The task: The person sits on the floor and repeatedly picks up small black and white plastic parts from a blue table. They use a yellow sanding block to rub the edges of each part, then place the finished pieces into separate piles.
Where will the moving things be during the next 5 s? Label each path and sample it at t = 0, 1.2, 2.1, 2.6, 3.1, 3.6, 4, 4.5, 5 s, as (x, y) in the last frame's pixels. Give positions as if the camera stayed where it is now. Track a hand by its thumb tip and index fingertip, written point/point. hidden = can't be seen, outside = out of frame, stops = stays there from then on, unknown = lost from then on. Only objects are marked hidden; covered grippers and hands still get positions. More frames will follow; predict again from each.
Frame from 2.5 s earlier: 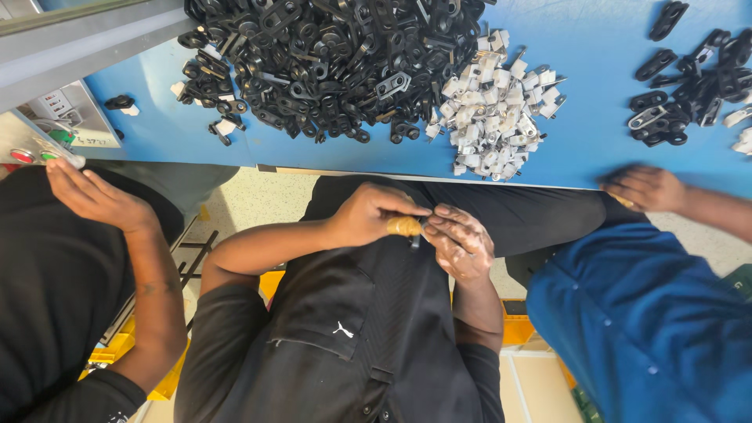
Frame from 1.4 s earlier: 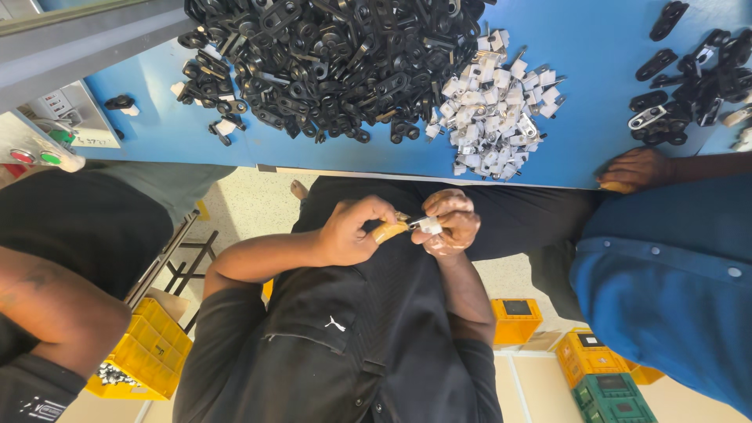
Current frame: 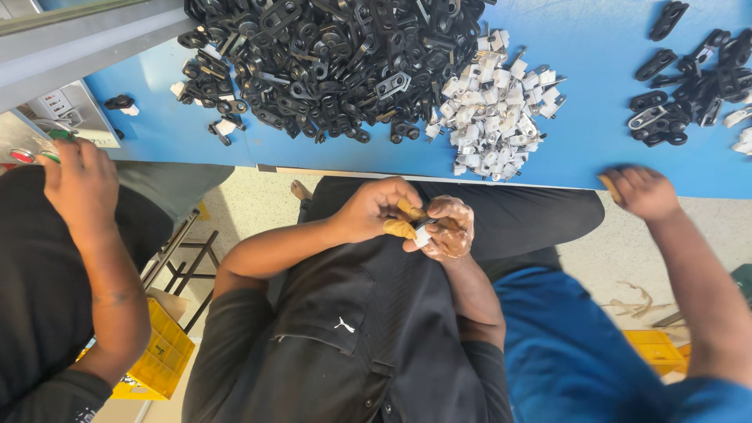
black plastic link: (421, 220) (215, 70) stops
white plastic clip: (422, 236) (215, 84) stops
black plastic link: (358, 134) (374, 138) (396, 216) (413, 226) (414, 233) (414, 238) (404, 229) (408, 249) (245, 115)
white plastic clip: (432, 130) (433, 188) (410, 219) (416, 235) (424, 241) (414, 243) (405, 244) (407, 262) (256, 118)
left hand: (409, 232)/(416, 207) (363, 161)/(372, 145) (398, 200)/(403, 208) (400, 237)/(407, 223) (399, 242)/(402, 208) (396, 251)/(390, 227) (397, 233)/(393, 220) (391, 260)/(393, 239) (265, 134)/(251, 128)
right hand: (404, 239)/(425, 222) (433, 192)/(434, 176) (406, 219)/(419, 220) (411, 234)/(424, 227) (410, 248)/(436, 238) (410, 254)/(418, 243) (396, 243)/(429, 246) (393, 266)/(417, 259) (432, 172)/(426, 154)

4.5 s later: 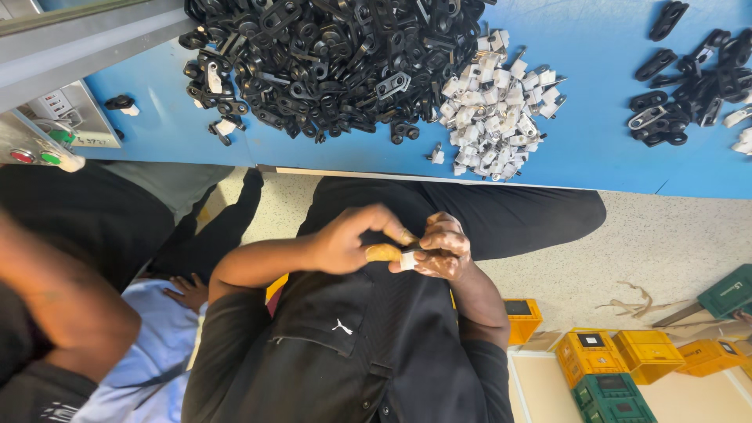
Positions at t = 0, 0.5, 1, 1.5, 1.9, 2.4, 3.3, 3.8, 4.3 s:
black plastic link: (410, 248) (245, 113) (235, 91) stops
white plastic clip: (409, 261) (257, 117) (236, 99) stops
black plastic link: (397, 132) (397, 132) (407, 130) (401, 217) (414, 226) (416, 220) (421, 244) (411, 222) (413, 229)
white plastic clip: (437, 155) (433, 156) (412, 248) (417, 215) (417, 235) (424, 233) (418, 238) (414, 241) (413, 243)
left hand: (393, 259)/(394, 238) (265, 133)/(251, 127) (397, 158)/(406, 147) (403, 203)/(413, 199) (407, 243)/(412, 222) (411, 238)/(415, 210) (407, 258)/(409, 228) (403, 229)/(400, 216) (394, 235)/(397, 218)
right hand: (394, 266)/(419, 258) (434, 170)/(427, 153) (414, 261)/(411, 245) (415, 214)/(432, 209) (423, 228)/(427, 227) (419, 238)/(428, 224) (425, 247)/(443, 246) (399, 243)/(413, 225) (427, 259)/(426, 226)

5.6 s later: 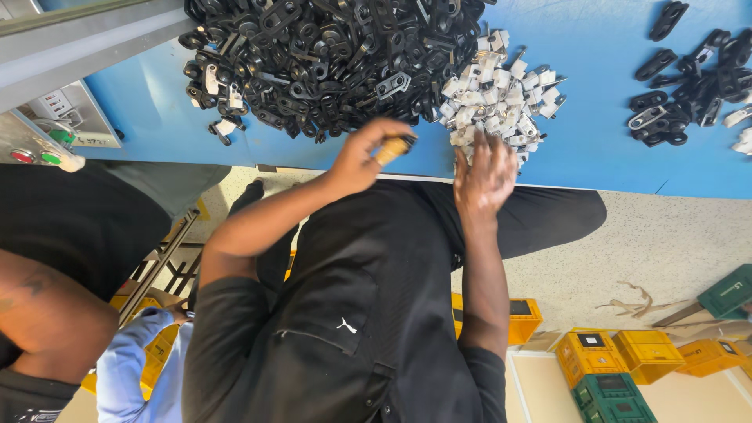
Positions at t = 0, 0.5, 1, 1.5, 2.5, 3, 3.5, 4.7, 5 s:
black plastic link: (404, 142) (392, 170) (411, 229) (416, 237) (421, 232) (409, 212) (413, 209) (177, 68) (168, 60)
white plastic clip: hidden (455, 193) (428, 229) (423, 245) (432, 240) (411, 230) (401, 223) (182, 65) (173, 66)
left hand: (396, 153)/(408, 134) (392, 178)/(405, 163) (407, 219)/(423, 212) (412, 246)/(423, 223) (403, 235)/(412, 220) (400, 227)/(398, 207) (400, 212)/(400, 197) (267, 136)/(263, 116) (397, 133)/(404, 113)
right hand: (463, 145)/(479, 136) (457, 193)/(464, 184) (424, 229)/(436, 224) (425, 236)/(440, 238) (417, 245)/(443, 233) (404, 227)/(415, 218) (396, 219)/(418, 219) (447, 135)/(471, 133) (463, 145)/(477, 138)

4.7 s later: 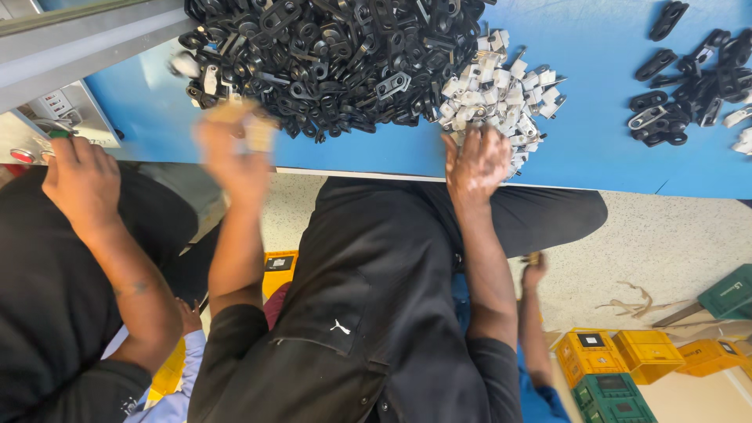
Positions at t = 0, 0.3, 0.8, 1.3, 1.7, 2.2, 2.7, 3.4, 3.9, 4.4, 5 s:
black plastic link: hidden (397, 88) (419, 203) (416, 227) (431, 216) (425, 213) (428, 234) (411, 225) (413, 235) (386, 185) (189, 75)
white plastic clip: hidden (467, 140) (433, 203) (424, 223) (439, 222) (432, 224) (442, 244) (416, 240) (411, 248) (385, 199) (181, 85)
left hand: (267, 135)/(264, 116) (398, 133)/(404, 113) (408, 205)/(419, 188) (414, 228)/(422, 208) (417, 222)/(429, 201) (416, 226)/(420, 198) (404, 241)/(412, 225) (400, 231)/(396, 220) (395, 244)/(399, 221) (369, 193)/(369, 178) (354, 157)/(355, 142)
right hand: (447, 135)/(471, 133) (463, 145)/(478, 138) (434, 199)/(438, 197) (432, 215)/(435, 216) (430, 223)/(444, 214) (426, 229)/(435, 220) (423, 252)/(442, 240) (400, 240)/(431, 239) (389, 258)/(422, 242) (396, 211)/(414, 190) (428, 147)/(436, 135)

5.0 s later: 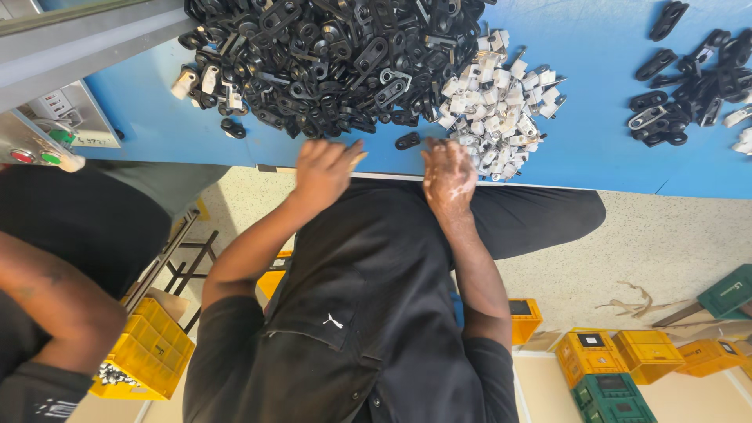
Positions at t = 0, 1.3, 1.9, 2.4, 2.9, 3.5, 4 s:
black plastic link: hidden (369, 148) (381, 197) (394, 227) (412, 225) (408, 227) (405, 240)
white plastic clip: hidden (400, 224) (416, 214) (411, 228) (416, 231) (419, 234) (421, 253)
left hand: (354, 158)/(354, 143) (369, 168)/(369, 135) (373, 188)/(387, 178) (393, 217)/(407, 212) (402, 239)/(407, 218) (397, 233)/(399, 215) (391, 250)/(392, 221)
right hand: (428, 148)/(435, 136) (409, 248)/(396, 231) (415, 222)/(421, 204) (411, 221)/(417, 221) (417, 229)/(427, 225) (405, 242)/(428, 234) (397, 258)/(413, 239)

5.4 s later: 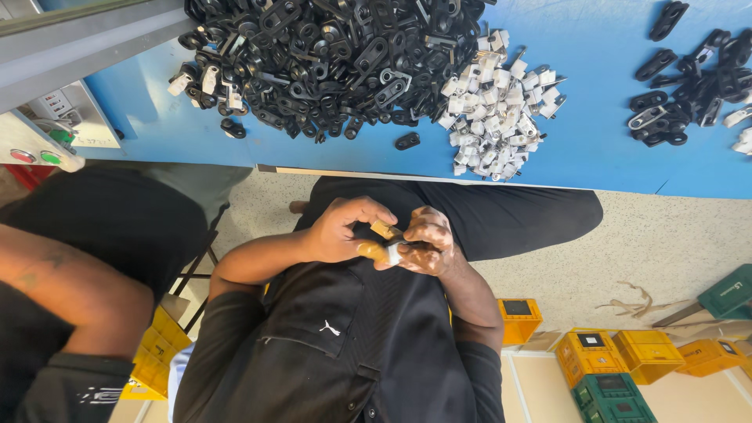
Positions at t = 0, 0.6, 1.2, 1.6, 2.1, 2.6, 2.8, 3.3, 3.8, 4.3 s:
black plastic link: (407, 141) (407, 141) (407, 141) (394, 152) (380, 165) (390, 204) (391, 215) (413, 207) (411, 221) (407, 229)
black plastic link: (395, 240) (368, 183) (174, 50) stops
white plastic clip: (394, 254) (369, 193) (161, 50) stops
white plastic clip: hidden hidden hidden hidden hidden (409, 202) (411, 207) (417, 219) (423, 235) hidden
left hand: (382, 256)/(387, 223) (355, 194)/(348, 179) (342, 169)/(353, 146) (398, 160)/(397, 154) (372, 156)/(383, 147) (390, 187)/(401, 188) (397, 196)/(405, 198) (402, 213)/(405, 189) (399, 246)/(404, 211) (389, 238)/(383, 222)
right hand: (382, 252)/(404, 247) (383, 216)/(396, 197) (436, 137)/(442, 124) (443, 136)/(446, 116) (442, 133)/(439, 123) (402, 200)/(413, 193) (402, 210)/(408, 207) (410, 220)/(423, 211) (416, 239)/(432, 231) (403, 232)/(415, 235)

